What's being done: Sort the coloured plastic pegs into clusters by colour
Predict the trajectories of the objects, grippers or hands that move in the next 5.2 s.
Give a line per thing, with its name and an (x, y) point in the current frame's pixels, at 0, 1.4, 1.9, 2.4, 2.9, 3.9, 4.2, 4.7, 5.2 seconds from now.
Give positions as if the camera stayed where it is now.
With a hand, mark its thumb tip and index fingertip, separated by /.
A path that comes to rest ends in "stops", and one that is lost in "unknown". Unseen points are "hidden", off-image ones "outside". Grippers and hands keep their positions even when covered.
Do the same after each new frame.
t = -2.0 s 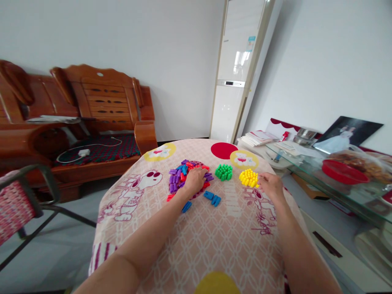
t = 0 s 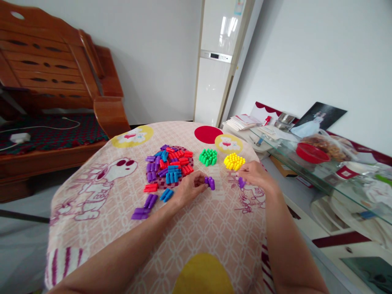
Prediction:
purple peg piece: (211, 183) (245, 186) (245, 186) (245, 186) hidden hidden hidden hidden hidden
purple peg piece: hidden hidden hidden hidden hidden (192, 169) (203, 175) stops
purple peg piece: hidden hidden hidden hidden hidden (189, 179) (197, 187) (201, 186) (203, 191)
left hand: (208, 186)/(208, 182) (205, 186)/(208, 185) (182, 167)/(185, 164) (160, 168)/(161, 160) (174, 169)/(176, 169) (189, 176)/(188, 172) (199, 186)/(198, 182) (198, 179)/(196, 173) (199, 181)/(197, 176)
right hand: (234, 176)/(240, 182) (243, 181)/(249, 183) (246, 166)/(248, 172) (240, 166)/(241, 171) (230, 169)/(232, 174) (207, 179)/(208, 184) (202, 179)/(207, 184) (204, 188)/(208, 192) (204, 175)/(205, 180)

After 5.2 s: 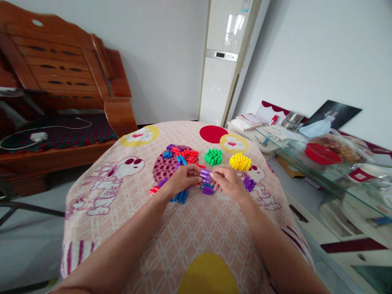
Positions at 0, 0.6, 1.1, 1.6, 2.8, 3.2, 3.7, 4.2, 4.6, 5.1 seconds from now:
purple peg piece: (206, 175) (243, 179) (243, 183) hidden hidden hidden hidden hidden hidden hidden
purple peg piece: hidden (180, 169) (180, 169) (180, 169) hidden (198, 180) (212, 176) (241, 183) hidden hidden
left hand: (205, 180)/(202, 176) (205, 187)/(210, 181) (204, 192)/(211, 189) (211, 190)/(210, 189) (185, 184)/(184, 183) (198, 181)/(195, 178) (206, 182)/(202, 178) (195, 173)/(193, 171) (168, 162)/(169, 160) (183, 149)/(181, 145)
right hand: (210, 174)/(210, 180) (242, 171)/(247, 178) (243, 174)/(245, 175) (212, 187)/(216, 192) (232, 180)/(239, 187) (212, 187)/(215, 191) (216, 175)/(217, 178) (240, 175)/(243, 175) (234, 170)/(236, 173) (226, 172)/(228, 176)

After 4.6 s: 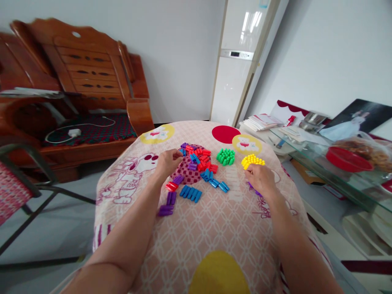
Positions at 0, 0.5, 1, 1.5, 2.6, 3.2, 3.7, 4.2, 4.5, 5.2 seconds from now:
purple peg piece: hidden hidden hidden (191, 161) (216, 176) (253, 183) hidden hidden hidden hidden
purple peg piece: (192, 167) (192, 167) (192, 167) (192, 167) (192, 167) (192, 167) (192, 167) (198, 167) (214, 176) (248, 180)
left hand: (182, 159)/(183, 158) (195, 148)/(194, 144) (185, 147)/(184, 146) (193, 168)/(194, 155) (217, 184)/(214, 182) (211, 175)/(210, 175) (191, 162)/(194, 160) (196, 171)/(198, 166) (210, 182)/(212, 175) (213, 176)/(215, 172)
right hand: (246, 170)/(248, 174) (238, 172)/(240, 177) (238, 172)/(240, 177) (236, 174)/(238, 179) (216, 179)/(215, 177) (260, 184)/(257, 188) (252, 181)/(253, 182) (239, 175)/(240, 180) (220, 178)/(223, 188) (250, 175)/(254, 183)

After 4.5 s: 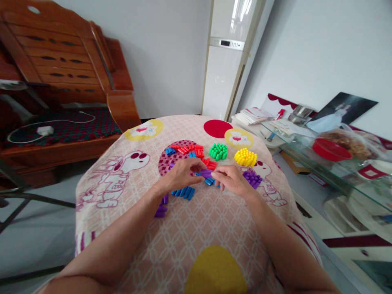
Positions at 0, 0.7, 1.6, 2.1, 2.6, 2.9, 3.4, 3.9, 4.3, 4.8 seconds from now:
purple peg piece: (206, 173) (241, 174) hidden hidden hidden hidden hidden hidden hidden hidden
purple peg piece: hidden hidden (175, 171) (207, 179) (249, 176) hidden hidden hidden hidden hidden
purple peg piece: hidden hidden hidden hidden hidden hidden (176, 171) (206, 185) (219, 183) (241, 180)
left hand: (203, 178)/(205, 171) (206, 172)/(208, 168) (174, 165)/(176, 165) (206, 181)/(207, 180) (203, 177)/(204, 175) (186, 168)/(189, 167) (177, 173)/(178, 170) (203, 186)/(208, 179) (207, 182)/(210, 174) (179, 167)/(181, 166)
right hand: (213, 174)/(216, 184) (243, 170)/(246, 176) (236, 167)/(240, 171) (210, 181)/(211, 186) (259, 183)/(259, 188) (258, 183)/(255, 184) (238, 179)/(241, 184) (208, 182)/(204, 178) (224, 183)/(222, 184) (247, 183)/(247, 185)

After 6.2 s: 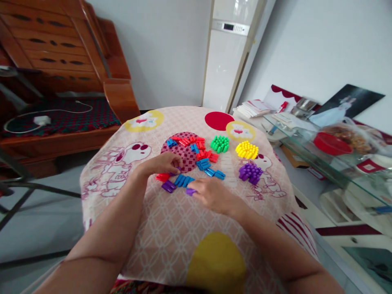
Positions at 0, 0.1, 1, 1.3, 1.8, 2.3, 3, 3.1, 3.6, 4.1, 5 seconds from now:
purple peg piece: (190, 192) (213, 178) (246, 172) (245, 172) hidden hidden hidden hidden hidden hidden hidden
purple peg piece: (169, 187) (169, 187) (169, 187) (169, 187) (169, 187) (169, 187) (169, 187) (169, 187) (164, 189) (167, 186) (259, 154)
purple peg piece: hidden hidden hidden (181, 167) (208, 177) hidden hidden hidden hidden hidden hidden
left hand: (178, 172)/(179, 170) (178, 172)/(180, 170) (182, 167)/(181, 164) (187, 163)/(184, 160) (211, 175)/(208, 168) (208, 167)/(208, 164) (190, 154)/(190, 152) (185, 155)/(186, 153) (171, 185)/(175, 180) (173, 183)/(173, 181) (206, 170)/(206, 167)
right hand: (195, 193)/(192, 194) (215, 180)/(214, 183) (255, 174)/(251, 177) (254, 173)/(251, 177) (211, 175)/(208, 174) (260, 165)/(259, 167) (264, 171)/(262, 171) (263, 171)/(262, 171) (233, 168)/(237, 177) (216, 177)/(220, 184) (260, 154)/(258, 155)

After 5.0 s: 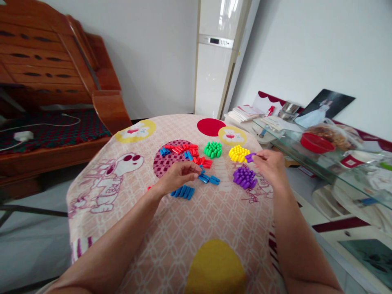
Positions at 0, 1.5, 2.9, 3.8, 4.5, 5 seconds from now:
blue peg piece: (214, 180) (197, 180) hidden hidden hidden hidden
blue peg piece: (204, 178) (193, 174) hidden hidden hidden hidden
red peg piece: (207, 164) (207, 164) (192, 171) (198, 173) (213, 170) (219, 168)
left hand: (200, 177)/(200, 173) (154, 152)/(156, 148) (197, 177)/(200, 166) (203, 179)/(201, 173) (204, 183)/(211, 173) (191, 170)/(195, 165)
right hand: (251, 158)/(249, 158) (194, 172)/(195, 161) (205, 176)/(204, 171) (204, 176)/(200, 175) (214, 173)/(210, 165) (221, 171)/(215, 164)

